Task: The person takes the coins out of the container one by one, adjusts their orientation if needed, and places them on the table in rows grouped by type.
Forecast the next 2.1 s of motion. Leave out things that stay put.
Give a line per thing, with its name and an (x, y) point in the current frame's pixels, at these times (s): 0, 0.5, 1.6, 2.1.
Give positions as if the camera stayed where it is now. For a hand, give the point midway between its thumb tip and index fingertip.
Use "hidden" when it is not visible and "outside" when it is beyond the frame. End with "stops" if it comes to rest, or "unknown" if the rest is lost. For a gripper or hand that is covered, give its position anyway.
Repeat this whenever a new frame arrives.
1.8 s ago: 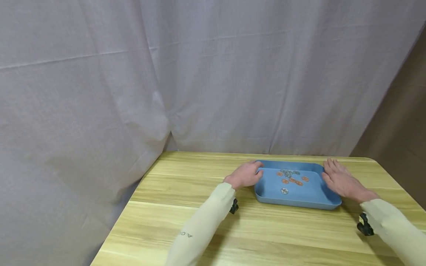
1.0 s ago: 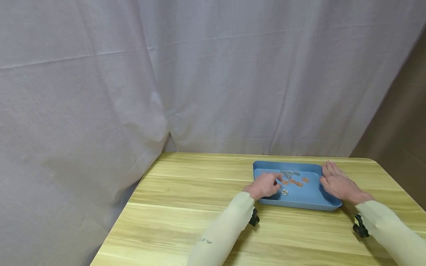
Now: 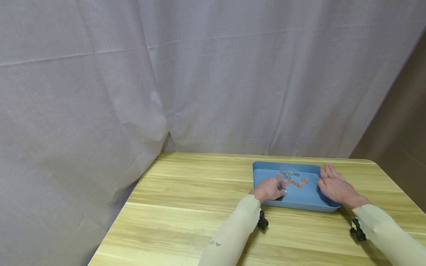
silver coin: (284, 192) (283, 192) (278, 180) (264, 172)
left hand: (292, 191) (290, 194) (287, 179) (272, 172)

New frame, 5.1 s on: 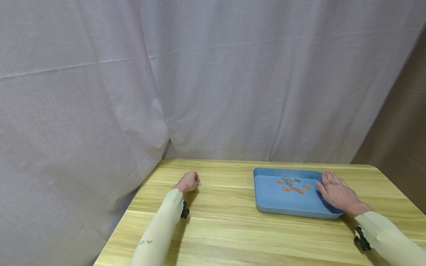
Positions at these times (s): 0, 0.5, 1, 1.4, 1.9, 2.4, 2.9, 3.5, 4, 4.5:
left hand: (205, 183) (213, 178) (226, 175) (238, 175) (248, 177) (261, 176) (270, 179) (282, 180) (287, 177) (287, 178)

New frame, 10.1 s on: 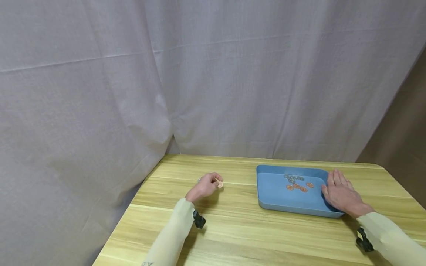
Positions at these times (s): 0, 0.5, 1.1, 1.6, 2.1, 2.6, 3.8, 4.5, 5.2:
copper coin: (220, 184) (207, 188) (199, 188) (199, 188) (199, 189) hidden (198, 189) stops
left hand: (229, 182) (216, 186) (207, 186) (207, 187) (206, 183) (218, 176) (252, 171) (275, 172) (293, 178)

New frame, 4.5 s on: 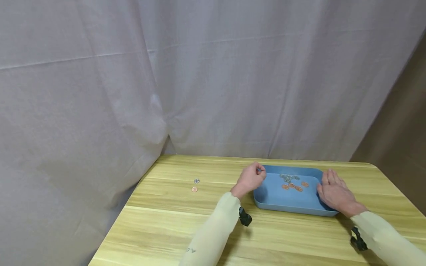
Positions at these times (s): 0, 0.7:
left hand: (271, 172) (289, 178)

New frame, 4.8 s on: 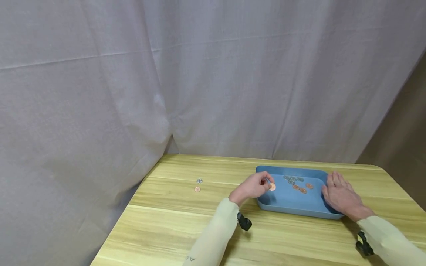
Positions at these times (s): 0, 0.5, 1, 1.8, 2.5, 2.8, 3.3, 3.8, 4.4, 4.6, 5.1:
copper coin: (272, 187) (260, 184) (245, 185) (217, 189) (206, 190) stops
left hand: (278, 184) (266, 182) (254, 183) (225, 188) (214, 188) (215, 189) (215, 187) (219, 181) (233, 175) (238, 173) (256, 173)

